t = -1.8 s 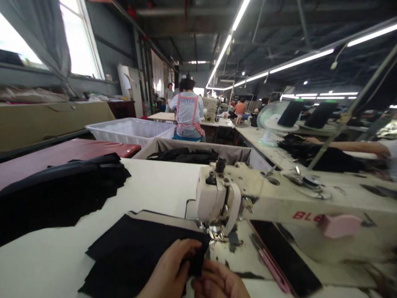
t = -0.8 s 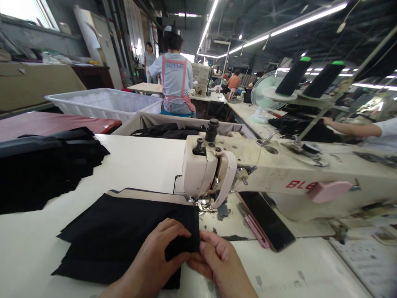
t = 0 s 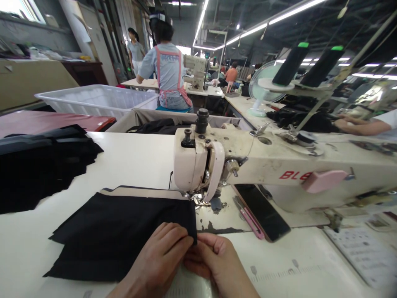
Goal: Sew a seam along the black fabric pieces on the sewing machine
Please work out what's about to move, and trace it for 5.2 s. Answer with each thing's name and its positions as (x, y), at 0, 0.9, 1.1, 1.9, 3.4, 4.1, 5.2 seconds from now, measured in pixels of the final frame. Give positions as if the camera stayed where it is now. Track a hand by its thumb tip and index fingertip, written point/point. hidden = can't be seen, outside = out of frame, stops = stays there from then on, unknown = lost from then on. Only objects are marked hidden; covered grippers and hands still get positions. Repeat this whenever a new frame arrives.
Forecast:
black fabric piece with beige panel: (127, 232) (127, 234) (127, 234) (131, 222) (154, 247) (146, 241) (150, 251)
left hand: (187, 249)/(193, 245) (191, 250)/(194, 245) (188, 252)/(195, 244) (179, 210)/(187, 196) (162, 208)/(161, 219) (172, 245)/(194, 218) (185, 209)/(185, 213)
right hand: (188, 240)/(182, 243) (191, 244)/(184, 246) (194, 251)/(187, 248) (193, 232)/(185, 232) (172, 248)/(169, 242) (191, 222)/(189, 222) (183, 235)/(187, 211)

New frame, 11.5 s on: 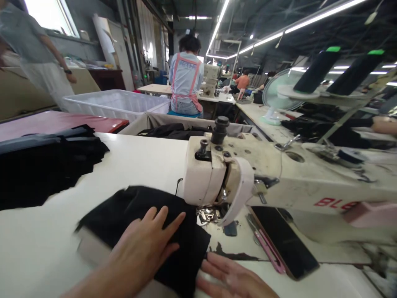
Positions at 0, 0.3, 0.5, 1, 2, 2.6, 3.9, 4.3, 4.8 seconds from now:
black fabric piece with beige panel: (143, 236) (138, 241) (139, 240) (138, 239) (133, 237) (134, 231) (132, 219) stops
left hand: (171, 231)/(184, 210) (174, 277)/(194, 255) (175, 278)/(196, 259) (203, 226)/(203, 229) (193, 218)/(195, 223) (189, 203)/(191, 208) (194, 232)/(203, 230) (193, 229)/(200, 232) (200, 229)/(200, 234)

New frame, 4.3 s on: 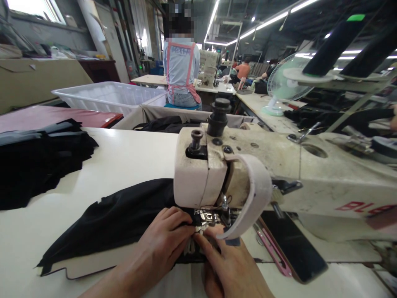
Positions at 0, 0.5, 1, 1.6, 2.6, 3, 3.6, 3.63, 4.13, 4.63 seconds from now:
black fabric piece with beige panel: (121, 223) (118, 225) (121, 221) (121, 217) (121, 211) (125, 208) (86, 234) (67, 247) outside outside
left hand: (190, 231)/(198, 234) (198, 233)/(199, 236) (195, 228)/(196, 236) (193, 220)/(191, 231) (190, 207)/(191, 218) (189, 208)/(194, 216) (168, 198)/(166, 204) (160, 199)/(159, 205) (160, 279)/(161, 258) outside
right hand: (214, 263)/(193, 238) (216, 267)/(193, 237) (216, 256)/(197, 229) (218, 256)/(197, 226) (219, 250)/(201, 225) (217, 253)/(200, 225) (224, 248)/(205, 229) (221, 251)/(203, 231) outside/(166, 265) outside

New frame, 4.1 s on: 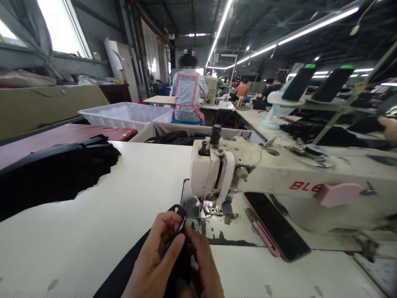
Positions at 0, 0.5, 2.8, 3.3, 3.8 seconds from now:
black fabric piece with beige panel: (152, 265) (187, 280) (178, 235) (181, 233) hidden
left hand: (182, 234)/(181, 225) (182, 244)/(187, 252) (176, 245)/(184, 244) (172, 255)/(185, 250) unknown
right hand: (179, 276)/(185, 228) (202, 250)/(195, 247) unknown

